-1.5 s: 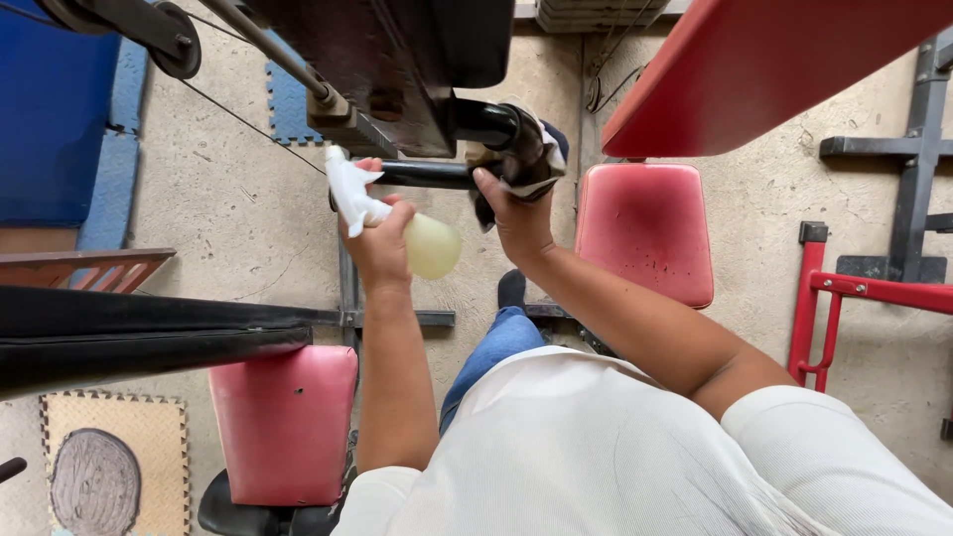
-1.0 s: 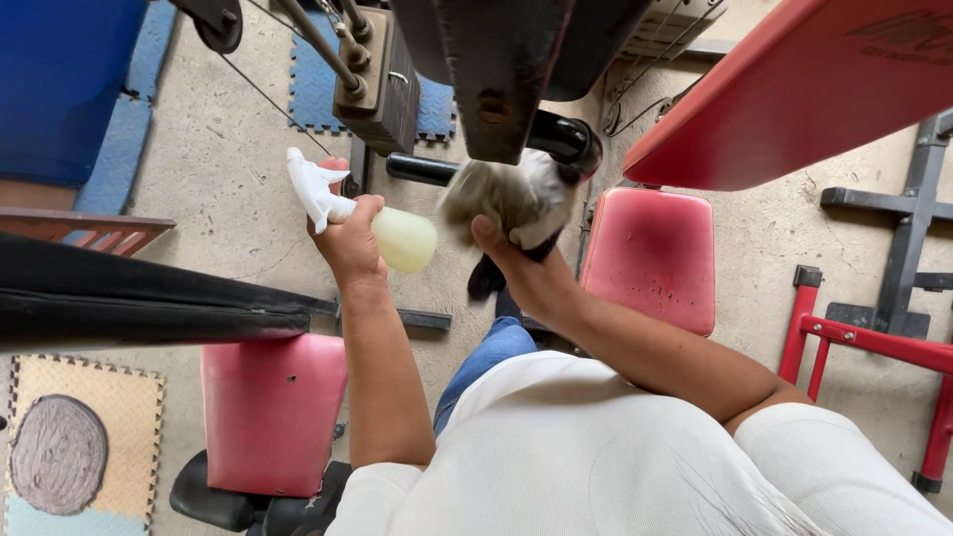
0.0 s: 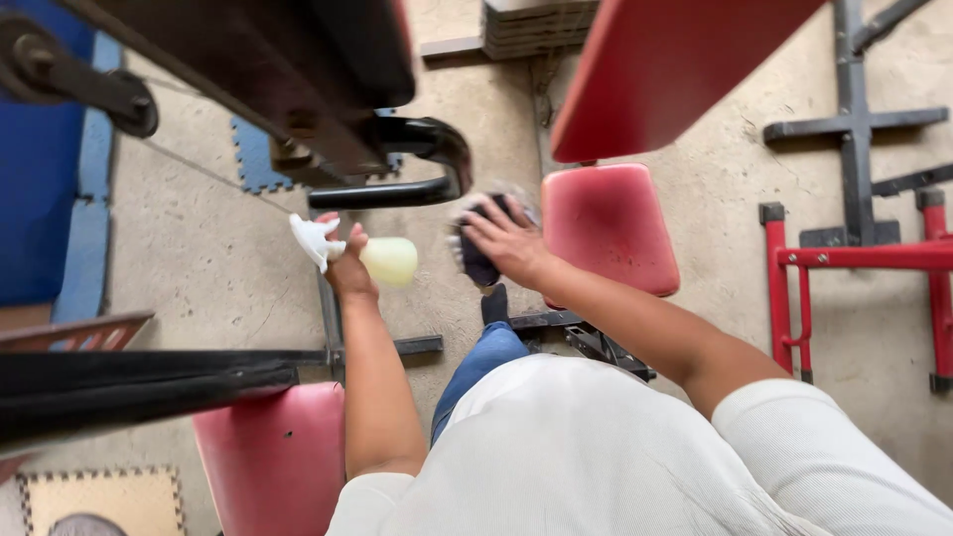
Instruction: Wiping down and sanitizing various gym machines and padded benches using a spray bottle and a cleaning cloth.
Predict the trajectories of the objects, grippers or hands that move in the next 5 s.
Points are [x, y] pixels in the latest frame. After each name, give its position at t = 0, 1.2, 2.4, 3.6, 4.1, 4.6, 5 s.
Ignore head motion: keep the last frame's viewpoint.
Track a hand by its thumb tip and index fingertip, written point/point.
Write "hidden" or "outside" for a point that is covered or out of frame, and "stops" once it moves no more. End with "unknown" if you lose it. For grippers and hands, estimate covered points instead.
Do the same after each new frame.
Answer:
spray bottle with white trigger head: [362, 253] [682, 455] outside [933, 525] outside outside outside
gray and black cleaning cloth: [488, 235] [761, 394] outside outside outside outside outside
left hand: [363, 233]/[331, 216] [704, 465]/[712, 429] outside outside outside outside outside
right hand: [495, 248]/[469, 228] [767, 403]/[756, 384] outside outside outside outside outside

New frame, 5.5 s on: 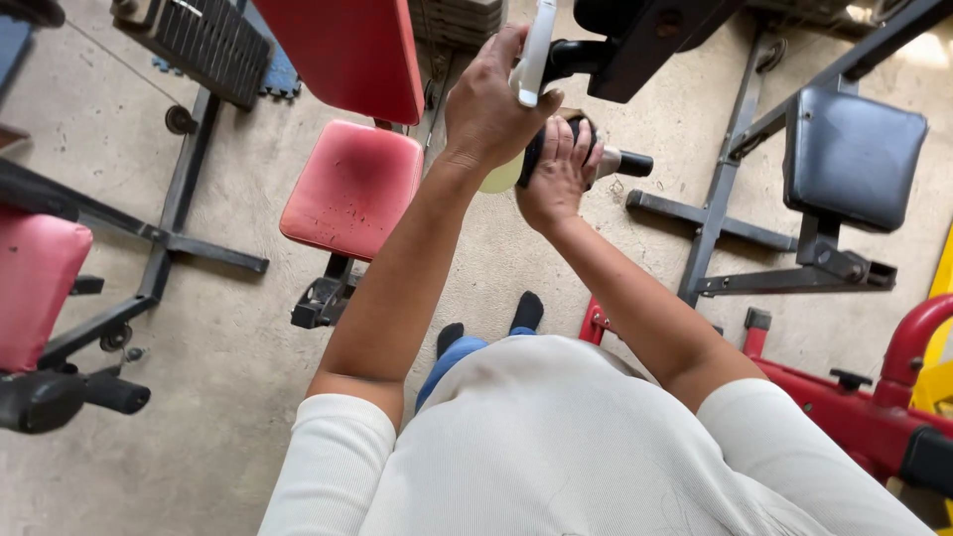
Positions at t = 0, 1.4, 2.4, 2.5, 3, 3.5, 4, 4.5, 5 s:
spray bottle with white trigger head: [515, 116] [531, 76] [536, 77] [533, 79] [523, 83] [487, 82] [501, 91] [441, 98] [489, 71]
gray and black cleaning cloth: [566, 149] [567, 149] [636, 163] [632, 161] [544, 159] [557, 44] [546, 144] [514, 123] [545, 157]
left hand: [557, 97]/[530, 33] [549, 98]/[539, 15] [556, 107]/[553, 24] [556, 110]/[551, 27] [559, 109]/[536, 27] [538, 83]/[497, 6] [559, 99]/[500, 22] [492, 93]/[468, 29] [537, 107]/[535, 12]
right hand: [523, 159]/[551, 114] [559, 142]/[572, 125] [597, 159]/[663, 171] [583, 160]/[643, 151] [532, 130]/[526, 116] [602, 23]/[538, 17] [513, 163]/[525, 127] [500, 132]/[496, 107] [534, 160]/[548, 135]

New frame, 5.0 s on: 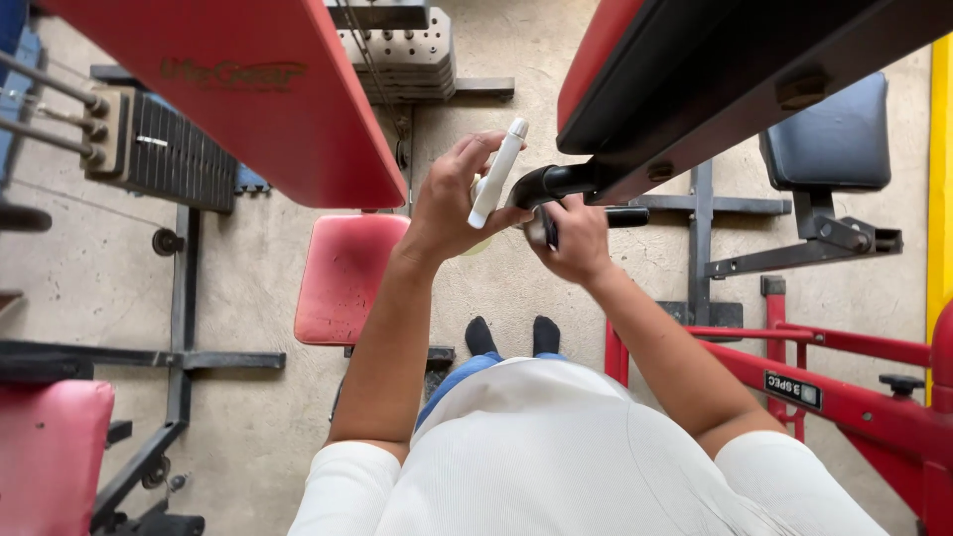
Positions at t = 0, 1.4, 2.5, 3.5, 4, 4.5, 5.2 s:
spray bottle with white trigger head: [485, 197] [491, 209] [493, 275] outside outside outside outside
gray and black cleaning cloth: [545, 228] [644, 202] [660, 178] [424, 526] outside outside outside
left hand: [540, 217]/[516, 135] [546, 208]/[512, 147] [521, 245]/[470, 223] outside outside outside outside
right hand: [534, 233]/[542, 206] [627, 202]/[627, 191] [656, 185]/[652, 175] [444, 508]/[434, 517] outside outside outside

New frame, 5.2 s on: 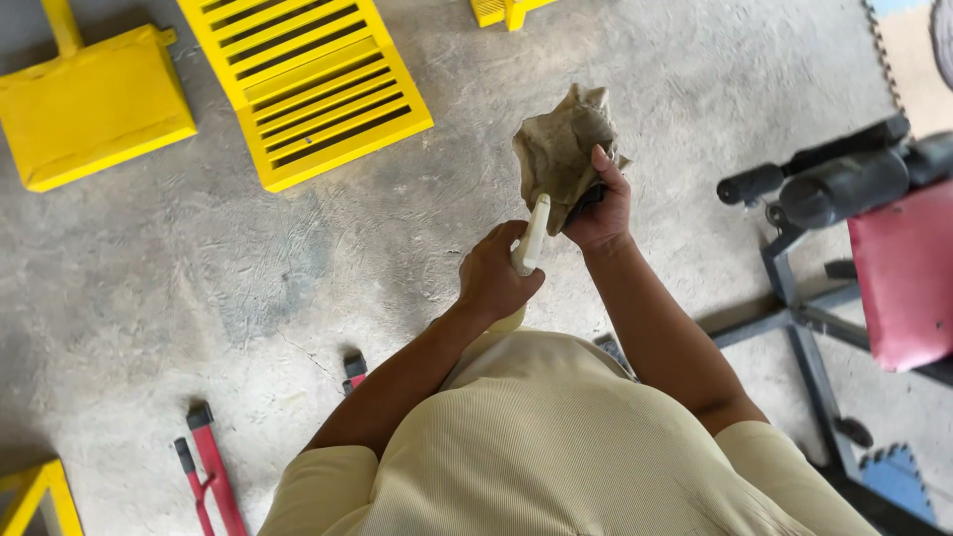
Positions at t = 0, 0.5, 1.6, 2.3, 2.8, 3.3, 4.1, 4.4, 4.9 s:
spray bottle with white trigger head: [520, 268] [476, 222] [31, 41] outside outside outside outside outside outside
gray and black cleaning cloth: [567, 153] [478, 113] outside outside outside outside outside outside outside
left hand: [539, 272]/[529, 225] [497, 227]/[471, 181] [54, 15]/outside outside outside outside outside outside outside
right hand: [598, 148]/[563, 128] [498, 104]/[465, 97] outside outside outside outside outside outside outside

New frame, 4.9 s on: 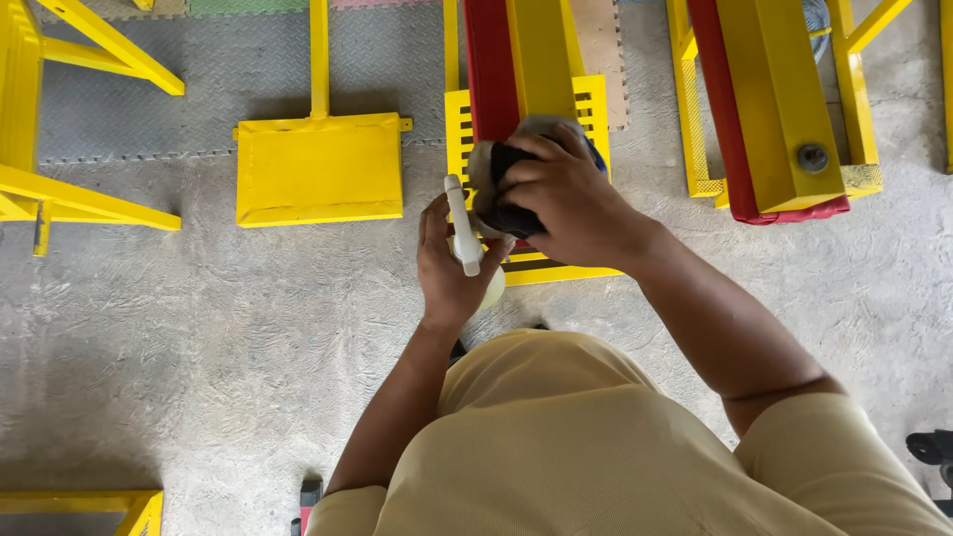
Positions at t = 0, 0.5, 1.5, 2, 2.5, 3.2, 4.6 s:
spray bottle with white trigger head: [472, 253] [490, 259] [504, 256] [502, 257] [477, 261] [561, 316] [694, 236]
gray and black cleaning cloth: [529, 176] [549, 152] [611, 212] [565, 136] [544, 251] [774, 226] [790, 157]
left hand: [510, 246]/[458, 194] [516, 242]/[475, 198] [540, 245]/[495, 200] [536, 244]/[489, 198] [495, 254]/[476, 201] [599, 332]/[608, 259] [718, 227]/[676, 186]
right hand: [527, 242]/[507, 211] [569, 203]/[558, 154] [599, 233]/[579, 229] [568, 182]/[576, 134] [541, 255]/[535, 244] [764, 241]/[811, 206] [784, 200]/[789, 189]

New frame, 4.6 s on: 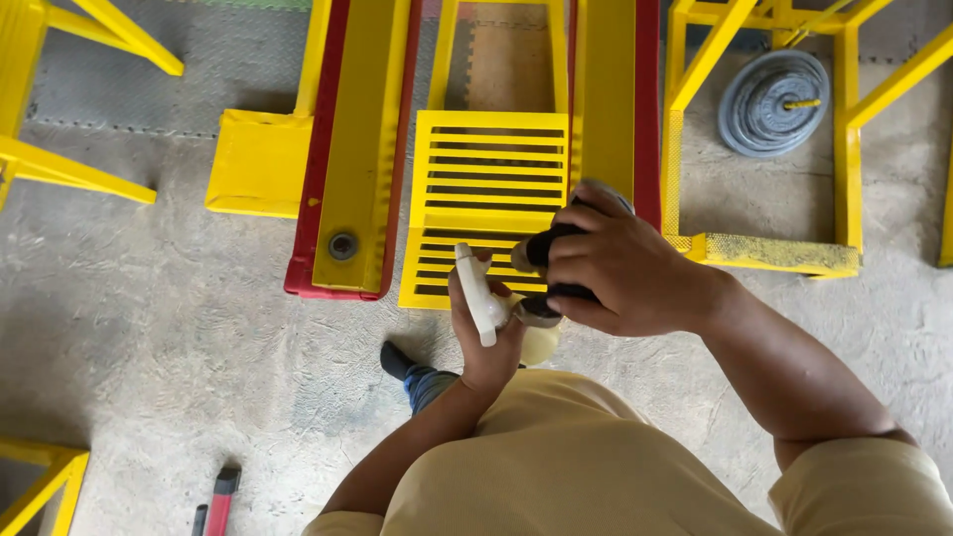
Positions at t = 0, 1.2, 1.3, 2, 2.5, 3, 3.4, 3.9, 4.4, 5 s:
spray bottle with white trigger head: [499, 311] [508, 273] [522, 274] [557, 273] [558, 274] [537, 276] [545, 262] [536, 259] [541, 244] [563, 220]
gray and black cleaning cloth: [566, 253] [589, 293] [598, 293] [663, 149] [654, 275] [592, 118] [595, 158] [581, 82] [614, 162] [650, 128]
left hand: [529, 305]/[486, 258] [555, 256]/[513, 206] [569, 261]/[529, 206] [593, 267]/[565, 208] [590, 266]/[567, 208] [588, 270]/[541, 215] [588, 264]/[560, 197] [579, 268]/[563, 198] [590, 245]/[561, 178] [599, 208]/[558, 154]
right hand: [551, 297]/[564, 285] [603, 316]/[586, 306] [617, 313]/[598, 309] [632, 195]/[632, 152] [659, 291]/[653, 305] [563, 170]/[577, 91] [588, 235]/[586, 174] [565, 134]/[570, 73] [623, 224]/[617, 165] [632, 179]/[638, 125]

